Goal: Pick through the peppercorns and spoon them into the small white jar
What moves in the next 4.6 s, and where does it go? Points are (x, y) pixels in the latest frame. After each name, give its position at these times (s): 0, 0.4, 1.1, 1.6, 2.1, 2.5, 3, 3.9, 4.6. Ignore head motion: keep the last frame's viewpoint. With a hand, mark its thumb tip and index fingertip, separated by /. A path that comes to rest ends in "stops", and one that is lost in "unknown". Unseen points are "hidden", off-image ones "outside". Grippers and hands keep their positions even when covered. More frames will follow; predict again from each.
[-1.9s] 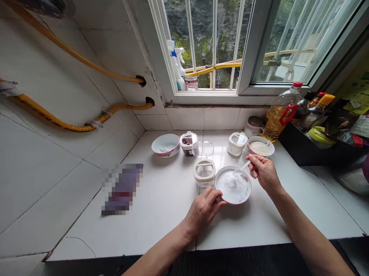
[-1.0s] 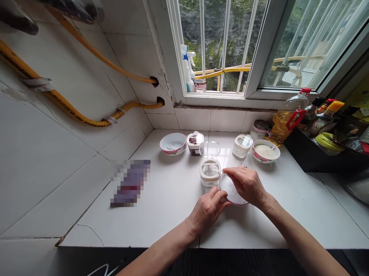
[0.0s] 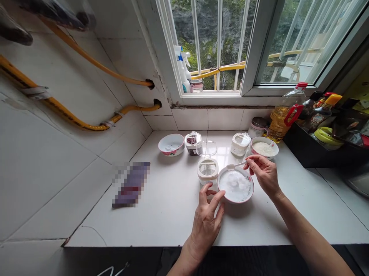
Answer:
small white plastic spoon: (236, 166) (236, 166) (237, 166) (240, 167) (242, 170) (241, 168) (233, 157) (242, 161) (240, 165)
small white jar with clear flip lid: (208, 172) (208, 172) (208, 164) stops
left hand: (218, 203)/(225, 193) (206, 198)/(210, 187) (205, 189)/(213, 176) (223, 202)/(226, 186) (221, 198)/(223, 191) stops
right hand: (246, 159)/(245, 161) (246, 158)/(246, 161) (247, 158)/(246, 161) (248, 159)/(247, 162) (249, 158)/(249, 164) (250, 158)/(251, 162) (240, 151)/(241, 153) (247, 149)/(248, 155) (244, 153)/(245, 159)

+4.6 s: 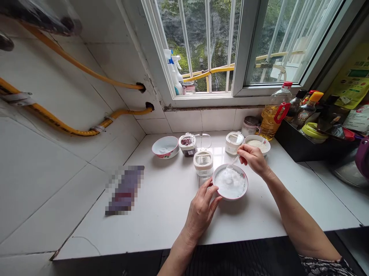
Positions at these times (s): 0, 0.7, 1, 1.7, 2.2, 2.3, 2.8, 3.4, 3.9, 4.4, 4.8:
small white plastic spoon: (234, 163) (223, 155) (209, 160) (232, 160) (227, 164) (227, 164) (229, 163) (226, 157) (209, 160) (232, 159) (232, 165)
right hand: (237, 150)/(238, 156) (229, 148)/(231, 151) (216, 158)/(215, 161) (236, 148)/(237, 155) (231, 153)/(231, 158) (231, 153)/(232, 158) (232, 154)/(233, 158) (231, 150)/(232, 152) (217, 160)/(211, 160) (238, 152)/(240, 155) (236, 160)/(236, 161)

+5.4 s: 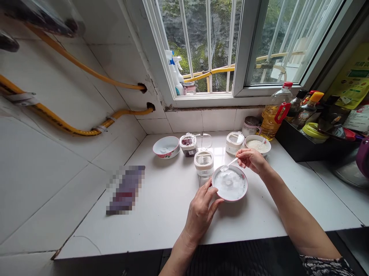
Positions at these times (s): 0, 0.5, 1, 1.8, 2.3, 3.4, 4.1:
small white plastic spoon: (229, 164) (214, 155) (228, 158) (234, 164) (226, 160) (236, 166) (232, 164)
right hand: (237, 157)/(238, 157) (221, 152)/(223, 153) (235, 148)/(235, 151) (239, 154)/(239, 155) (231, 154)/(232, 155) (240, 158)/(239, 162) (238, 155)/(238, 155)

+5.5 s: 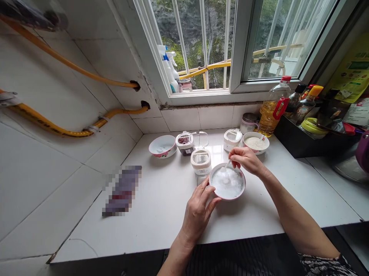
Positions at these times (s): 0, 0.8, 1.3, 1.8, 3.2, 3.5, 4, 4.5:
small white plastic spoon: (228, 164) (227, 163) (225, 159) (207, 159) (229, 161) (227, 165) (228, 162) (210, 152)
right hand: (231, 158)/(230, 161) (234, 156)/(232, 156) (232, 153)/(231, 154) (212, 158)/(209, 159) (234, 154)/(235, 155) (231, 158)/(232, 161) (234, 154)/(236, 155) (218, 149)/(220, 150)

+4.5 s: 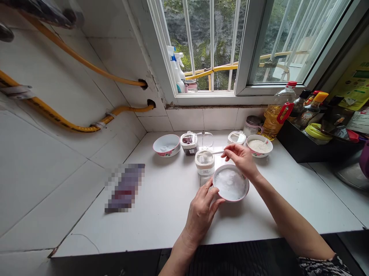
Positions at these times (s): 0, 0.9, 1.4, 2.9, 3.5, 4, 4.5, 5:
small white plastic spoon: (215, 153) (237, 168) (236, 165) (238, 164) (238, 164) (218, 153) (231, 156) (236, 170)
right hand: (224, 150)/(225, 151) (243, 160)/(240, 163) (244, 154)/(243, 155) (245, 158)/(242, 161) (245, 155)/(245, 157) (226, 152)/(225, 153) (241, 152)/(238, 153) (243, 162)/(242, 166)

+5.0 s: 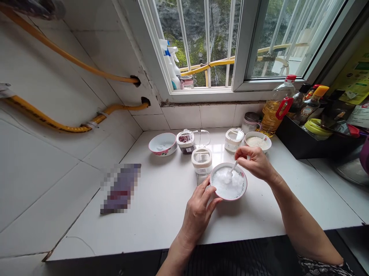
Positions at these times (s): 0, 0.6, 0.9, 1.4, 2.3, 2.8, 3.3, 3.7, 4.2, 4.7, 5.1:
small white plastic spoon: (234, 168) (234, 164) (225, 159) (210, 157) (234, 167) (234, 167) (233, 166) (219, 153) (216, 154) (233, 164) (232, 163)
right hand: (240, 160)/(239, 164) (243, 153)/(242, 155) (235, 152)/(234, 152) (220, 156)/(215, 160) (242, 157)/(240, 159) (241, 160)/(239, 162) (242, 155)/(240, 157) (230, 149)/(230, 149) (229, 151)/(225, 152) (241, 156)/(238, 159) (240, 155)/(238, 157)

